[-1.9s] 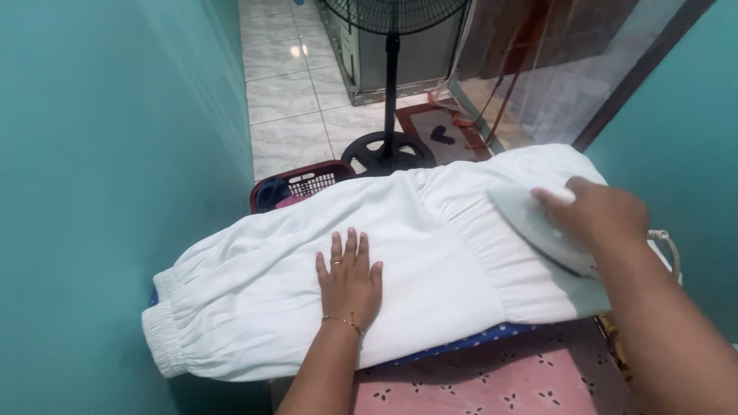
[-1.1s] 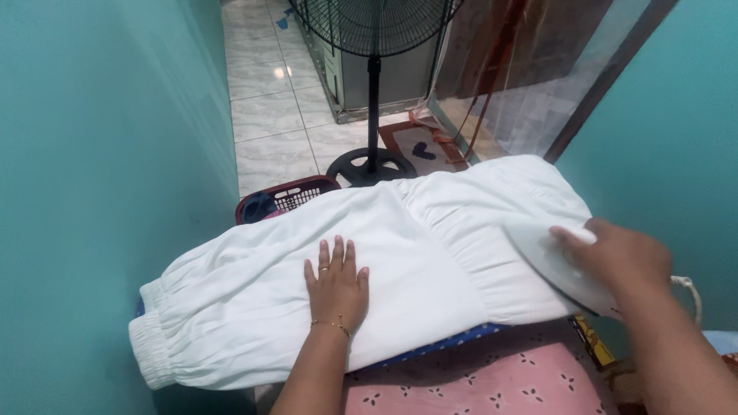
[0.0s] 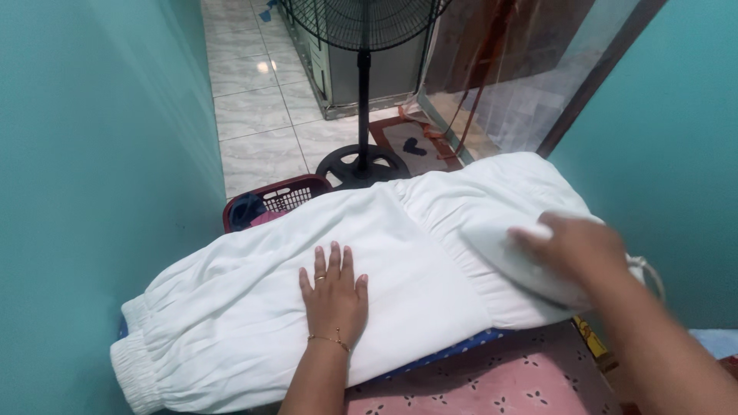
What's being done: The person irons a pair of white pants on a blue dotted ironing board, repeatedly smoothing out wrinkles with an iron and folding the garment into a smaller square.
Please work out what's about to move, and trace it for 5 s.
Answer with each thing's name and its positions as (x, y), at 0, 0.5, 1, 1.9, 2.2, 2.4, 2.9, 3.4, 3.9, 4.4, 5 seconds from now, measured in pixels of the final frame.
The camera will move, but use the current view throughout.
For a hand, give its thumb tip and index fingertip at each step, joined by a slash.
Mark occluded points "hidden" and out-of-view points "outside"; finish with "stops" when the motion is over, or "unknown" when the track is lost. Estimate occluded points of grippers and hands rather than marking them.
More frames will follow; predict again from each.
white clothes iron: (525, 259) (558, 270) outside outside hidden hidden hidden hidden hidden hidden hidden
white pants: (381, 277) (381, 277) (381, 277) (381, 277) (381, 277) (381, 277) (378, 272) (341, 265) (365, 256) (377, 254) (395, 285)
left hand: (362, 277)/(346, 248) (359, 274)/(343, 246) (388, 277)/(377, 250) (503, 321)/(493, 278) (465, 314)/(450, 274) (392, 279)/(376, 247) (257, 238)/(238, 239) (216, 240)/(223, 231) (218, 254)/(222, 244) (216, 304)/(228, 261) (193, 330)/(181, 312)
right hand: (512, 237)/(540, 229) (542, 245)/(575, 238) outside outside (661, 333)/(704, 280) (513, 313)/(520, 249) (365, 266)/(364, 226) (274, 235)/(248, 220) (446, 158)/(436, 146) (551, 162)/(564, 158) (602, 325)/(594, 298)

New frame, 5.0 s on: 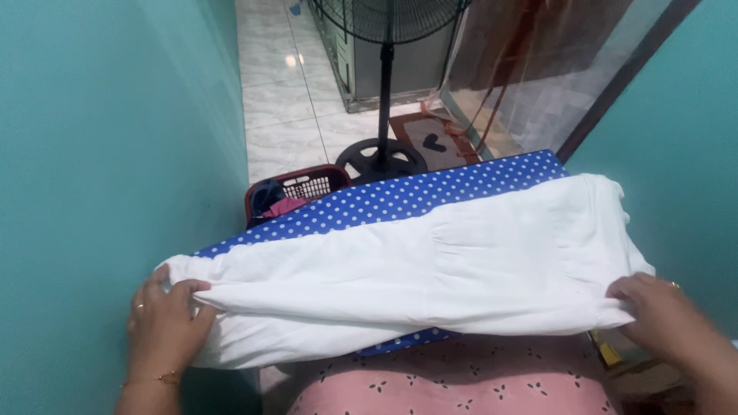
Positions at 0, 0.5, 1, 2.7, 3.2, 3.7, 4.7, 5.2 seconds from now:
white clothes iron: hidden hidden hidden hidden hidden outside (373, 233) (284, 237)
white pants: (409, 277) (406, 287) (418, 282) (427, 258) (440, 266) (440, 266) (425, 260) (419, 253)
left hand: (213, 307)/(202, 289) (188, 309)/(158, 266) (205, 284)/(175, 265) (232, 291)/(223, 260) (527, 303)/(489, 227) (382, 263)/(345, 221) (216, 262)/(199, 265) (228, 274)/(220, 259)
right hand: (619, 330)/(613, 302) (593, 235)/(613, 219) (625, 190)/(640, 196) (575, 331)/(550, 268) unknown

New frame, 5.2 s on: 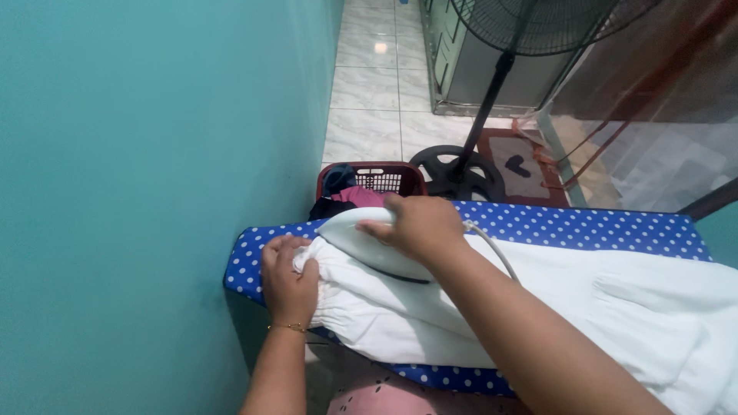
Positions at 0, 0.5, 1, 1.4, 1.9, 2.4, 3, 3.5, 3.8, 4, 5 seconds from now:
white clothes iron: (378, 242) (519, 284) (418, 257) (384, 250) (520, 276) (392, 298) (403, 319) (406, 329) (418, 333) (443, 317) (473, 337)
white pants: (519, 305) (524, 327) (523, 314) (531, 313) (525, 329) (539, 320) (540, 319) (541, 327) (544, 321) stops
left hand: (311, 260)/(308, 244) (306, 263)/(312, 254) (303, 264)/(309, 254) (302, 265)/(307, 254) (297, 267)/(299, 254) (303, 261)/(290, 250) (304, 259)/(294, 253) (307, 259)/(296, 253) (317, 281)/(278, 277) (318, 305)/(302, 314) (305, 290)/(293, 299)
right hand: (362, 231)/(394, 215) (503, 255)/(546, 244) (403, 244)/(436, 227) (366, 239)/(400, 221) (508, 254)/(547, 243) (384, 282)/(418, 266) (396, 309)/(432, 291) (400, 323)/(430, 299) (412, 326)/(441, 298) (428, 312)/(461, 291) (464, 326)/(495, 303)

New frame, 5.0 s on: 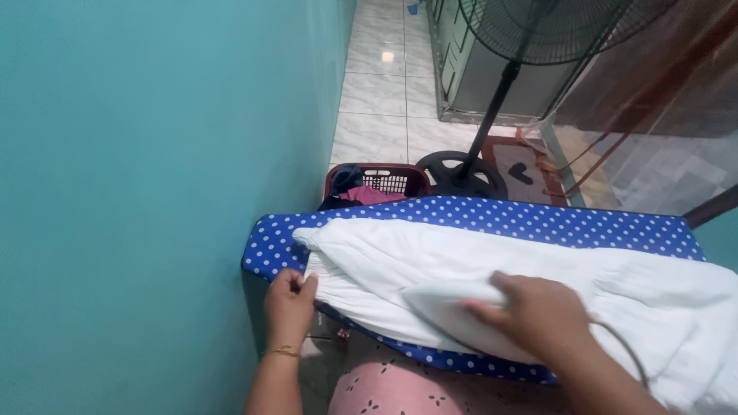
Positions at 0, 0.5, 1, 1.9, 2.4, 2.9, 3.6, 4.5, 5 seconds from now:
white clothes iron: (473, 317) (445, 286) (476, 276) (566, 300) (519, 274) (428, 232) (644, 314) (531, 291) (528, 287)
white pants: (536, 300) (543, 305) (532, 308) (523, 304) (498, 297) (498, 297) (506, 294) (460, 287) (460, 280)
left hand: (315, 275)/(303, 284) (320, 271)/(306, 230) (311, 272)/(303, 237) (342, 229)/(315, 196) (343, 241)/(326, 210) (350, 242)/(332, 212) (347, 244)/(328, 211) (420, 233)/(393, 227) (419, 239)/(405, 218)
right hand: (465, 306)/(494, 287) (434, 268)/(468, 255) (468, 254)/(502, 239) (566, 278)/(602, 268) (512, 256)/(545, 243) (417, 215)/(448, 208) (655, 283)/(699, 290) (538, 277)/(564, 263) (729, 213)/(724, 213)

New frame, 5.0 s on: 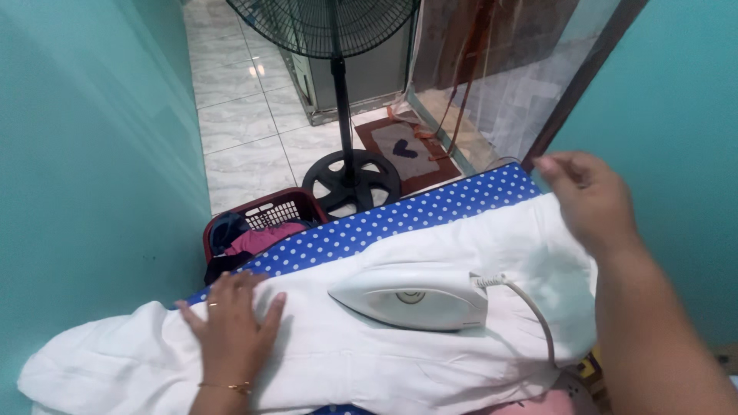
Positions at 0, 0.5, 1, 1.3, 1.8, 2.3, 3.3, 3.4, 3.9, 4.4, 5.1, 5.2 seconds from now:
white clothes iron: (413, 297) (413, 297) (408, 297) (407, 293) (556, 236) (433, 312) (481, 289) (438, 291) (493, 240) (562, 245) (413, 341) (428, 328)
white pants: (329, 334) (339, 333) (344, 343) stops
left hand: (279, 301)/(259, 281) (328, 306)/(312, 272) (311, 323)/(300, 268) (329, 339)/(303, 303) (324, 340)/(295, 304) (312, 357)/(280, 320) (316, 361)/(287, 322) (315, 359)/(286, 322) (319, 360)/(289, 318) (308, 367)/(284, 328) (293, 360)/(280, 328) (285, 353)/(275, 325)
right hand: (541, 163)/(541, 161) (579, 196)/(585, 198) (419, 281)/(431, 245) (393, 280)/(421, 265) (555, 207)/(584, 217) (420, 299)/(447, 289) (469, 273)/(495, 261) (429, 282)/(454, 264) (479, 223)/(513, 222) (564, 217)/(593, 220) (392, 334)/(421, 311) (407, 314)/(442, 296)

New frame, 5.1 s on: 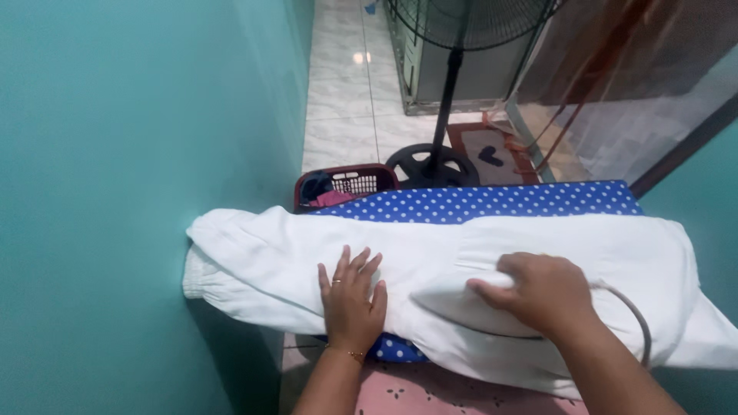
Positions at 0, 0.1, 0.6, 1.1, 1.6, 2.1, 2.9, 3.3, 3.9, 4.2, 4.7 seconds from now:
white clothes iron: (484, 305) (500, 299) (659, 313) outside outside outside outside hidden hidden hidden hidden
white pants: (427, 282) (427, 282) (427, 282) (446, 283) (433, 279) (440, 281) (444, 269) (427, 267) (423, 276) (428, 274) (421, 278)
left hand: (380, 284)/(375, 256) (378, 275)/(375, 251) (411, 294)/(413, 273) (512, 365)/(515, 348) (469, 370)/(510, 339) (513, 336)/(507, 333) (514, 302)/(505, 300) (474, 261)/(463, 246) (488, 319)/(486, 275) stops
right hand: (474, 286)/(502, 279) (491, 273)/(524, 271) (661, 273)/(703, 289) outside outside outside/(726, 409) outside (653, 227)/(672, 226) (674, 319)/(683, 318) outside/(737, 293) (667, 332)/(690, 325)

